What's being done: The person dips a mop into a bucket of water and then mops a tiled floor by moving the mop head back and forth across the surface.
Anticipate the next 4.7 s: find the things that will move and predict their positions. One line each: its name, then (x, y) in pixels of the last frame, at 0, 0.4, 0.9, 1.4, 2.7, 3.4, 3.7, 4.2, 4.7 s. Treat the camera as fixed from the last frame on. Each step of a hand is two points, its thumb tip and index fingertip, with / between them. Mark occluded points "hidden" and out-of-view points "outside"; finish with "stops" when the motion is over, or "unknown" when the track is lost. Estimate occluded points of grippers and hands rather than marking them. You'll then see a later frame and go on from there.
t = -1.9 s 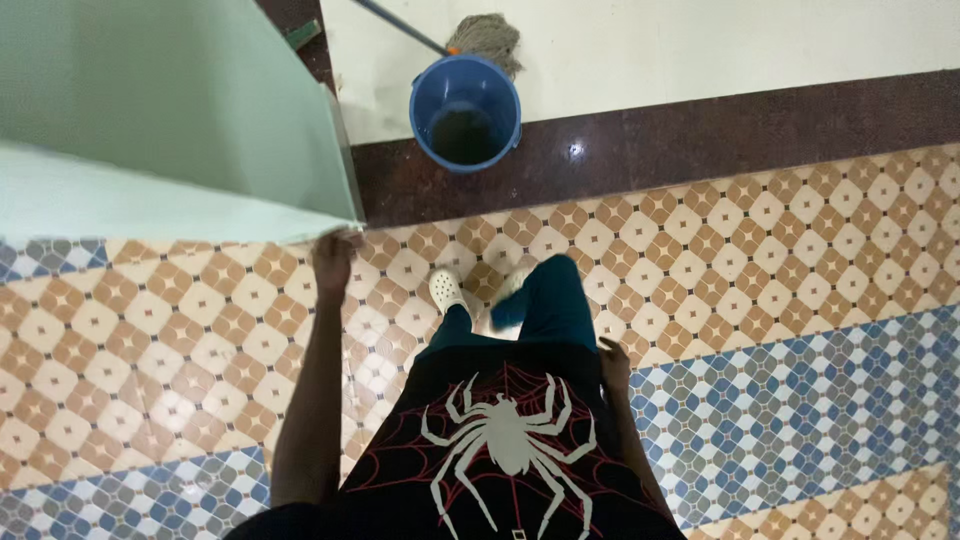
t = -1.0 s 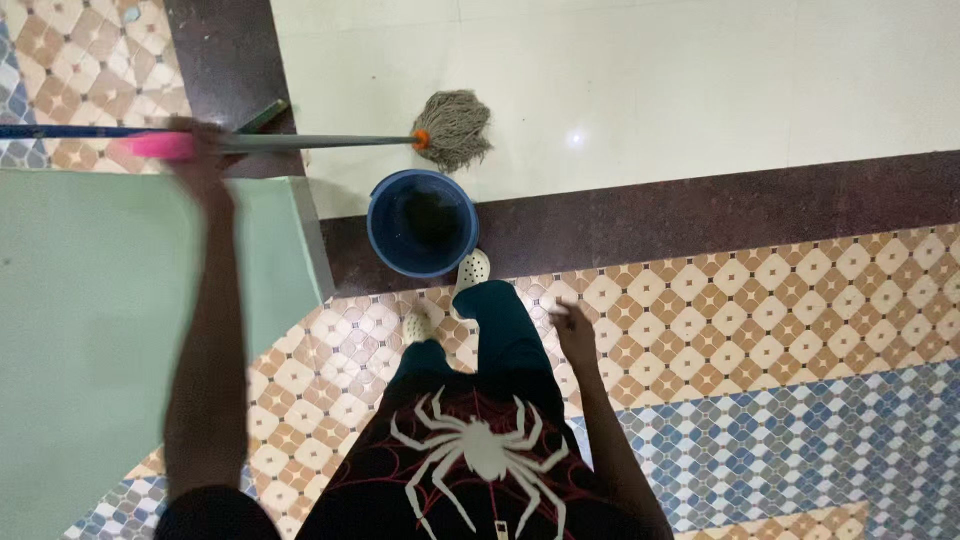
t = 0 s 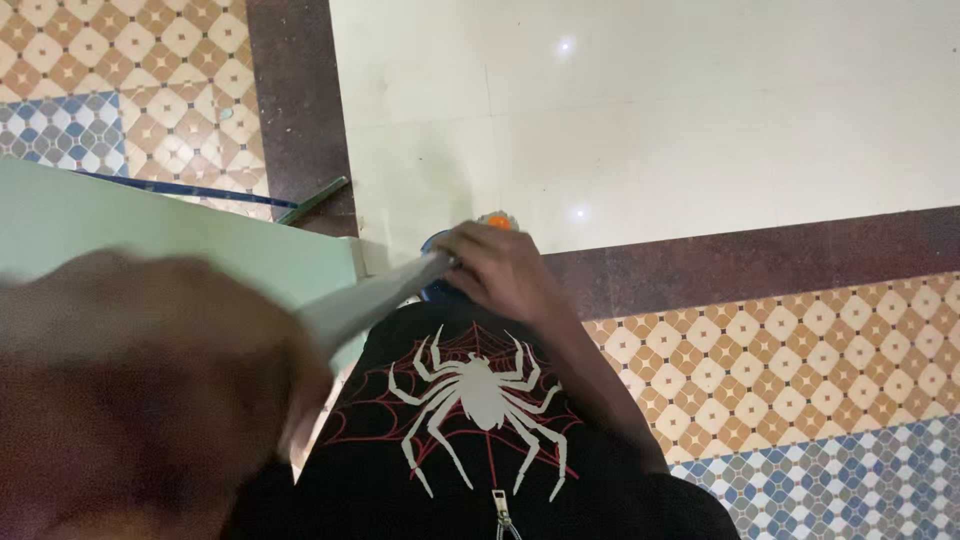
string mop with grey handle and pink grip: (413, 279) (344, 295) (425, 257) (453, 293) (425, 327) (443, 336) (474, 385) (473, 364) (428, 285)
left hand: (392, 298)/(367, 307) (349, 358)/(329, 354) (455, 275)/(441, 286) (506, 364)/(501, 345) (475, 474)/(434, 434) (460, 355)/(457, 349) (485, 406)/(484, 389) (488, 394)/(492, 379) (464, 374)/(440, 350)
right hand: (447, 273)/(438, 247) (420, 296)/(414, 272) (488, 274)/(488, 267) (470, 308)/(460, 321) (443, 344)/(444, 365) (459, 332)/(451, 340) (486, 353)/(475, 360) (482, 343)/(473, 350) (460, 322)/(455, 329)

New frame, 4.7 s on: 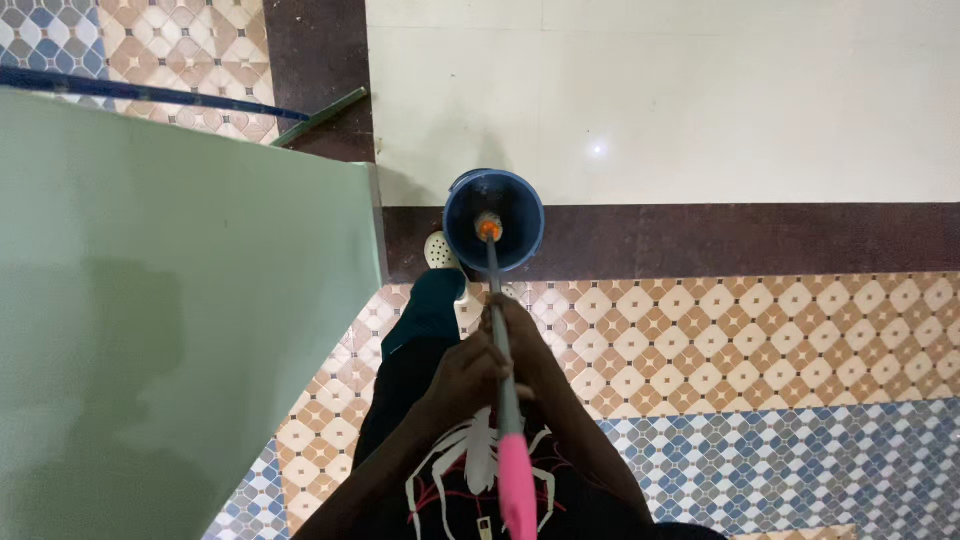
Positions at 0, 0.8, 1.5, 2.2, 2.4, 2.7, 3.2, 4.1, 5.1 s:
string mop with grey handle and pink grip: (495, 288) (511, 272) (541, 281) (520, 258) (523, 256) (531, 269) (534, 296) (532, 279) (500, 275)
left hand: (527, 393)/(506, 369) (542, 312)/(522, 296) (591, 346)/(583, 322) (542, 323)/(553, 302) (548, 312)/(563, 296) (586, 335)/(589, 312) (630, 436)/(600, 412) (582, 345)/(586, 321) (525, 321)/(522, 305)
right hand: (497, 297)/(490, 304) (505, 279)/(500, 288) (545, 279)/(528, 303) (517, 268)/(523, 281) (523, 254)/(515, 270) (535, 266)/(527, 278) (532, 300)/(530, 309) (530, 261)/(523, 275) (512, 318)/(504, 297)

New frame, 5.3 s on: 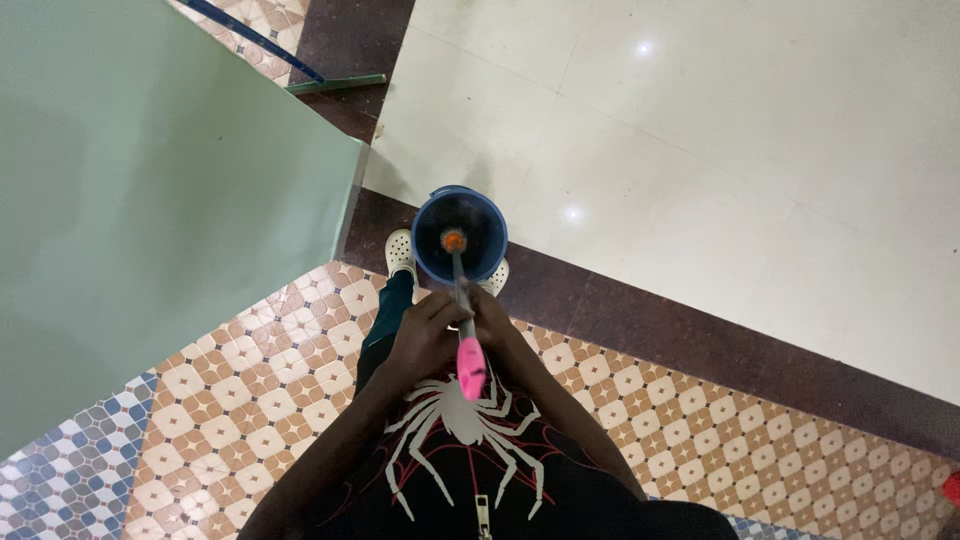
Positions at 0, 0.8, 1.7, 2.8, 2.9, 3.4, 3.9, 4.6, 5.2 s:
string mop with grey handle and pink grip: (459, 280) (459, 292) (467, 287) (463, 308) (466, 307) (471, 308) (471, 311) stops
left hand: (470, 330)/(466, 314) (496, 367)/(481, 339) (477, 335)/(484, 312) (472, 366)/(454, 385) (472, 368)/(453, 387) (472, 366)/(454, 383) (473, 367)/(460, 388) stops
right hand: (458, 301)/(450, 302) (459, 288)/(450, 297) (468, 280)/(457, 289) (434, 311)/(437, 324) (435, 312)/(441, 325) (440, 312)/(444, 326) (440, 314)/(443, 327) (445, 313)/(445, 328) (446, 317)/(447, 336)

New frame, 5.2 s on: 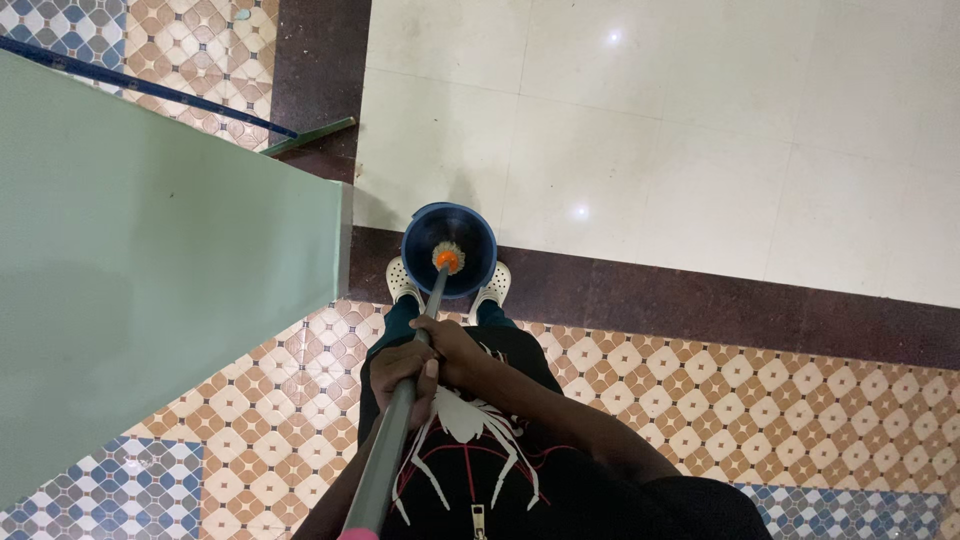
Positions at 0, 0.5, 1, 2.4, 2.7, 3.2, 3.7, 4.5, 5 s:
string mop with grey handle and pink grip: (432, 309) (432, 310) (429, 311) (425, 296) (422, 295) (438, 288) (424, 287) (430, 292) (443, 287)
left hand: (432, 356)/(422, 378) (436, 360)/(426, 382) (434, 377)/(429, 385) (430, 335)/(414, 353) (429, 336)/(412, 354) (442, 340)/(424, 355) (440, 340)/(421, 356) (429, 340)/(413, 356) (461, 349)/(447, 360)
right hand: (416, 319)/(421, 337) (417, 320)/(420, 335) (417, 330)/(421, 343) (417, 303)/(418, 308) (416, 307)/(409, 315) (431, 301)/(426, 314) (422, 302)/(420, 317) (418, 304)/(418, 313) (428, 304)/(429, 310)

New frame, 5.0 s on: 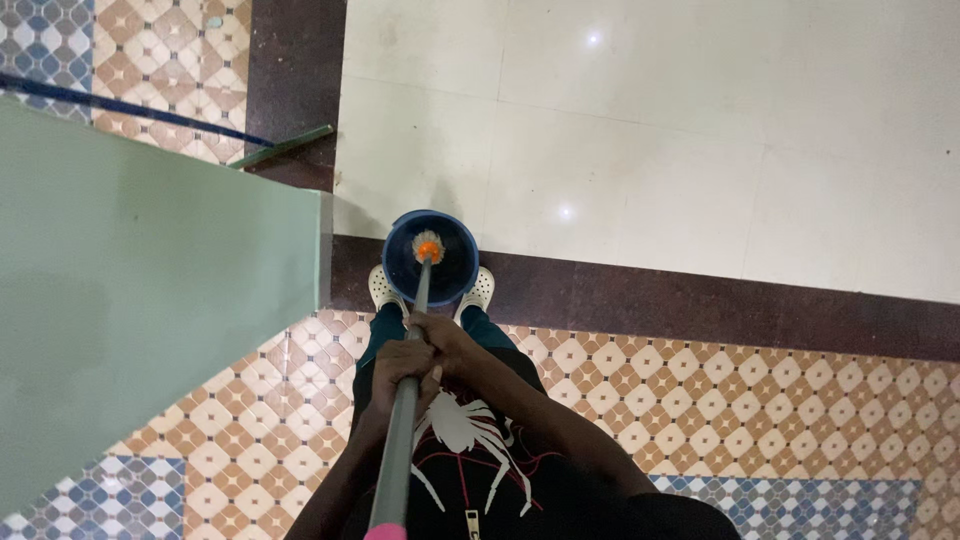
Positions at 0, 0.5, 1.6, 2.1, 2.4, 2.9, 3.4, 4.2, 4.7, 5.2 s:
string mop with grey handle and pink grip: (420, 303) (449, 337) outside outside outside outside outside outside outside outside
left hand: (437, 369)/(422, 381) (461, 421)/(450, 425) outside outside outside outside outside outside outside outside
right hand: (408, 318)/(409, 324) (425, 357)/(435, 372) outside outside outside outside outside outside outside outside

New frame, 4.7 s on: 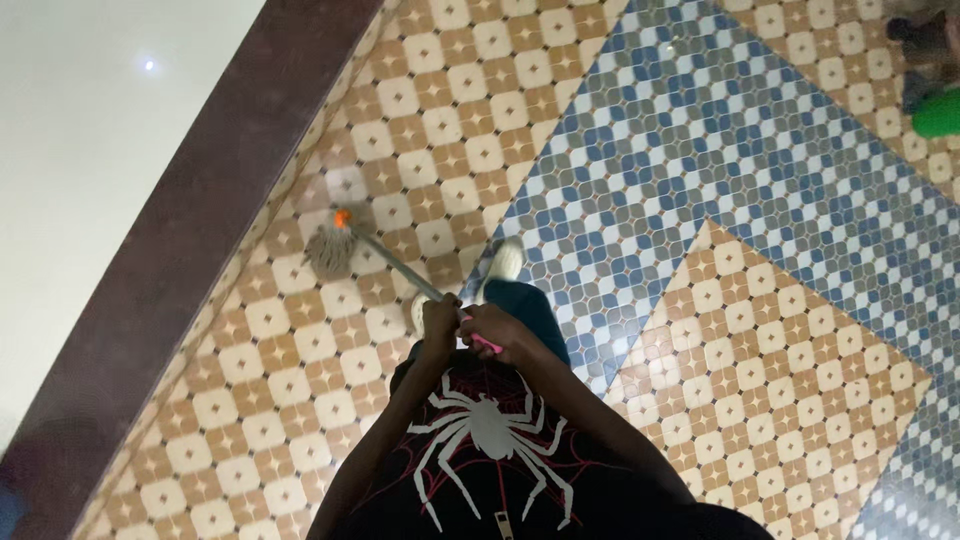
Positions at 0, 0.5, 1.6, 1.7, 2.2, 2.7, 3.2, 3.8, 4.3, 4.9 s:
string mop with grey handle and pink grip: (402, 270) outside outside outside outside outside outside outside outside outside
left hand: (452, 299)/(455, 310) (578, 78)/(582, 93) outside outside outside outside outside outside outside outside
right hand: (459, 334)/(454, 324) (588, 109)/(587, 119) outside outside outside outside outside outside outside outside

